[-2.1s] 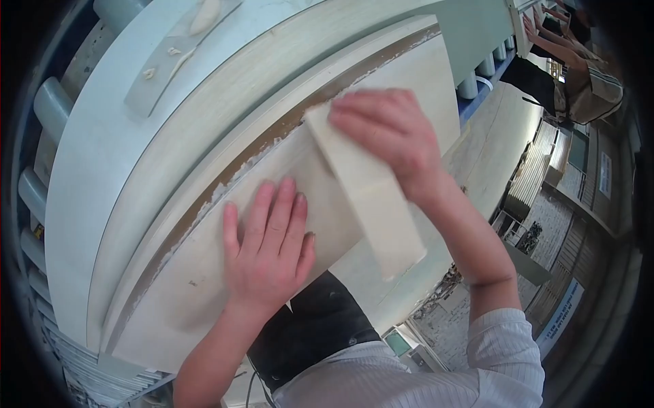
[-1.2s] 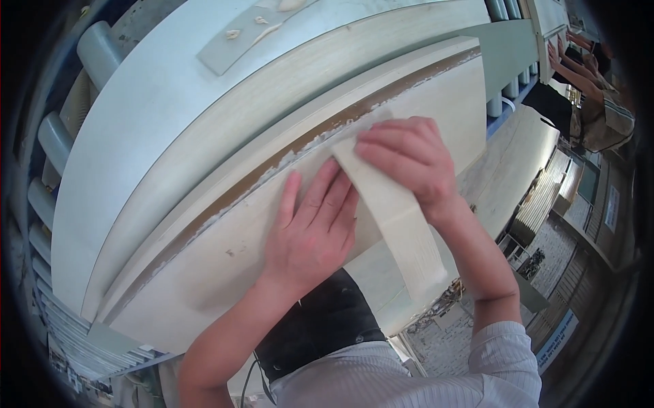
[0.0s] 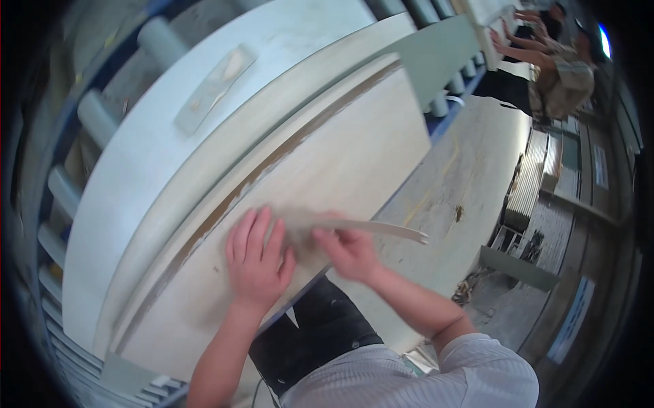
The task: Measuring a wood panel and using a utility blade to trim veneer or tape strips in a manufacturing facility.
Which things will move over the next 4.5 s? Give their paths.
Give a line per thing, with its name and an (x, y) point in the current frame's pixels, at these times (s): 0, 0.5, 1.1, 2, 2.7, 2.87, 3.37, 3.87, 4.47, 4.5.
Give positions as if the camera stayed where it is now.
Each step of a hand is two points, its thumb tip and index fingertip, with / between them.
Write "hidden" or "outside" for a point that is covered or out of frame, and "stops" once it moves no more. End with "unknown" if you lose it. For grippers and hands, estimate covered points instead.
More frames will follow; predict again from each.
cream flexible scraper strip: (358, 225) (423, 271) (520, 247) (558, 173) (559, 100) (553, 84) (554, 82) (561, 95) (558, 85) (558, 84)
left hand: (284, 248)/(278, 223) (392, 288)/(386, 284) (519, 250)/(515, 250) (534, 154)/(533, 149) (523, 102)/(516, 87) (527, 107)/(519, 92) (512, 111)/(501, 97) (532, 95)/(525, 84) (553, 85)/(551, 81) (552, 85)/(550, 81)
right hand: (317, 234)/(310, 226) (405, 292)/(399, 286) (517, 250)/(515, 247) (557, 165)/(554, 162) (558, 96)/(556, 94) (553, 85)/(550, 83) (555, 82)/(553, 79) (561, 92)/(558, 87) (556, 83)/(551, 80) (557, 83)/(551, 79)

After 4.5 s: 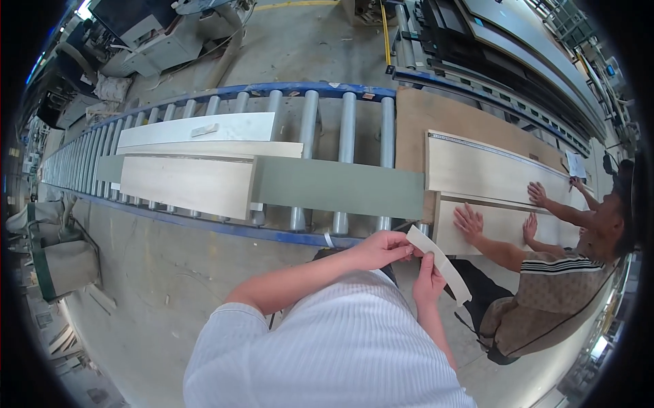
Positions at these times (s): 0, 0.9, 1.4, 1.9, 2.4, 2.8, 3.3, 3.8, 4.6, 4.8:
cream flexible scraper strip: (441, 262) (426, 280) (420, 283) (426, 284) (416, 285) (424, 283) (434, 281) stops
left hand: (410, 252)/(420, 250) (401, 260)/(411, 258) (398, 261)/(399, 260) (352, 239)/(365, 231) (360, 236)/(368, 227) (305, 238)/(301, 235) (327, 240)/(325, 237) (313, 244)/(311, 240) stops
right hand: (429, 256)/(420, 247) (425, 273)/(423, 261) (418, 276)/(417, 263) (416, 288)/(414, 295) (406, 289)/(404, 297) (413, 290)/(411, 297) (423, 285)/(420, 291) (416, 295)/(416, 300) (419, 288)/(416, 294) (420, 289)/(418, 297)

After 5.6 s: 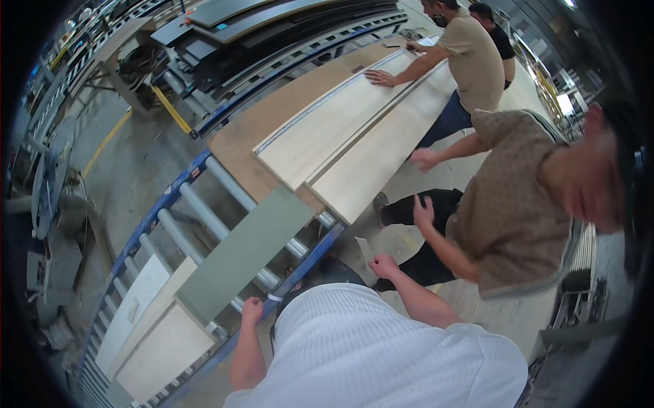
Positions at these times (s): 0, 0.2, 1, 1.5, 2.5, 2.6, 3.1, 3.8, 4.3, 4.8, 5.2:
cream flexible scraper strip: (366, 252) (363, 250) (377, 234) (420, 211) (412, 163) (407, 156) (397, 130) stops
left hand: (261, 301)/(260, 300) (262, 300)/(261, 299) (267, 296)/(265, 296) (325, 267)/(319, 270) (333, 247)/(329, 249) (336, 243)/(332, 245) (352, 200)/(344, 202) (356, 153)/(340, 147) (359, 153)/(338, 149) unknown
right hand: (368, 264)/(372, 263) (365, 261)/(367, 260) (381, 242)/(381, 242) (423, 224)/(426, 227) (413, 165)/(414, 167) (408, 157)/(412, 162) (399, 130)/(397, 132) (396, 125)/(402, 132) stops

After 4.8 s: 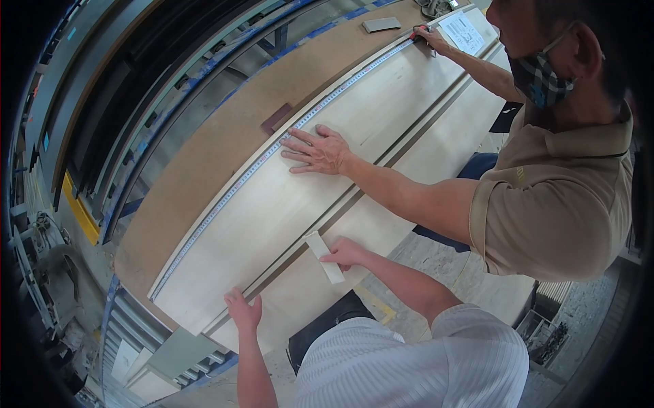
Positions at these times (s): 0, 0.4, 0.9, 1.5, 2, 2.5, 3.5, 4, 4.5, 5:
cream flexible scraper strip: (325, 257) (325, 257) (325, 257) (324, 257) (322, 255) (342, 297) (370, 298) (360, 301) (361, 304) (339, 282)
right hand: (321, 258)/(334, 264) (321, 258)/(333, 263) (320, 258)/(334, 263) (320, 258)/(331, 262) (324, 263)/(327, 259) (345, 302)/(350, 297) (371, 307)/(374, 305) (360, 307)/(366, 302) (368, 310)/(368, 300) (345, 283)/(341, 276)

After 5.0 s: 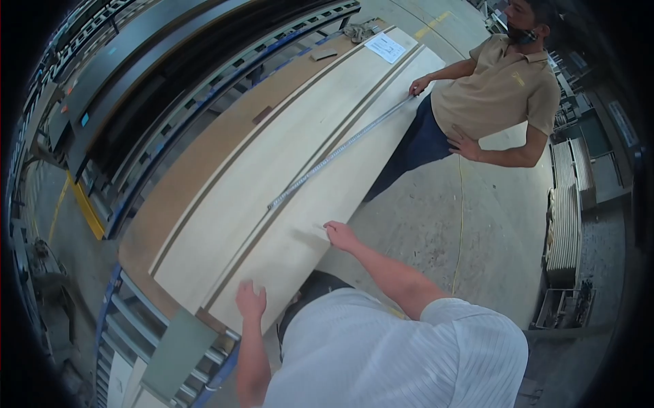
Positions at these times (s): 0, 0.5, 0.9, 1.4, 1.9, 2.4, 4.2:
cream flexible scraper strip: (323, 228) (289, 108) (292, 110) (319, 198) (279, 231) (276, 221) (249, 324)
left hand: (264, 290)/(248, 278) (243, 259)/(224, 242) (247, 259)/(228, 239) (168, 276)/(166, 286) (151, 277)/(164, 280) (164, 280)/(167, 287) (111, 347)/(109, 348)
right hand: (328, 226)/(324, 225) (297, 100)/(298, 92) (300, 102)/(299, 98) (315, 190)/(316, 194) (277, 221)/(280, 230) (285, 226)/(288, 233) (246, 320)/(258, 323)

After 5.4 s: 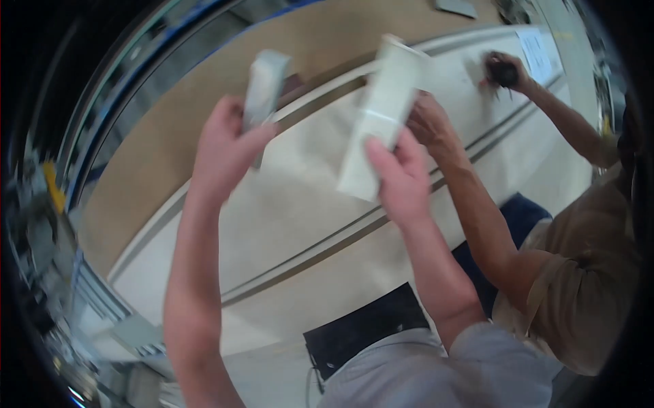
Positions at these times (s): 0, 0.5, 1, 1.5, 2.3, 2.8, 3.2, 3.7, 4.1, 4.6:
cream flexible scraper strip: (382, 118) (311, 127) (331, 145) (318, 172) (316, 174) (317, 174) (315, 173) (352, 134) (262, 240) (325, 175)
gray plate with putty: (263, 102) (277, 169) (305, 211) (281, 215) (278, 213) (278, 214) (277, 213) (282, 210) (250, 198) (261, 228)
left hand: (270, 125)/(256, 113) (294, 187)/(276, 164) (300, 224)/(295, 195) (276, 224)/(268, 199) (274, 222)/(264, 199) (274, 224)/(264, 201) (271, 223)/(263, 202) (278, 221)/(274, 206) (265, 223)/(256, 210) (255, 237)/(252, 221)
right hand: (368, 146)/(365, 120) (310, 151)/(297, 137) (328, 164)/(318, 155) (319, 184)/(317, 188) (319, 188)/(314, 187) (319, 189)/(314, 188) (318, 190)/(312, 186) (339, 157)/(336, 154) (287, 188)/(284, 183) (326, 183)/(321, 184)

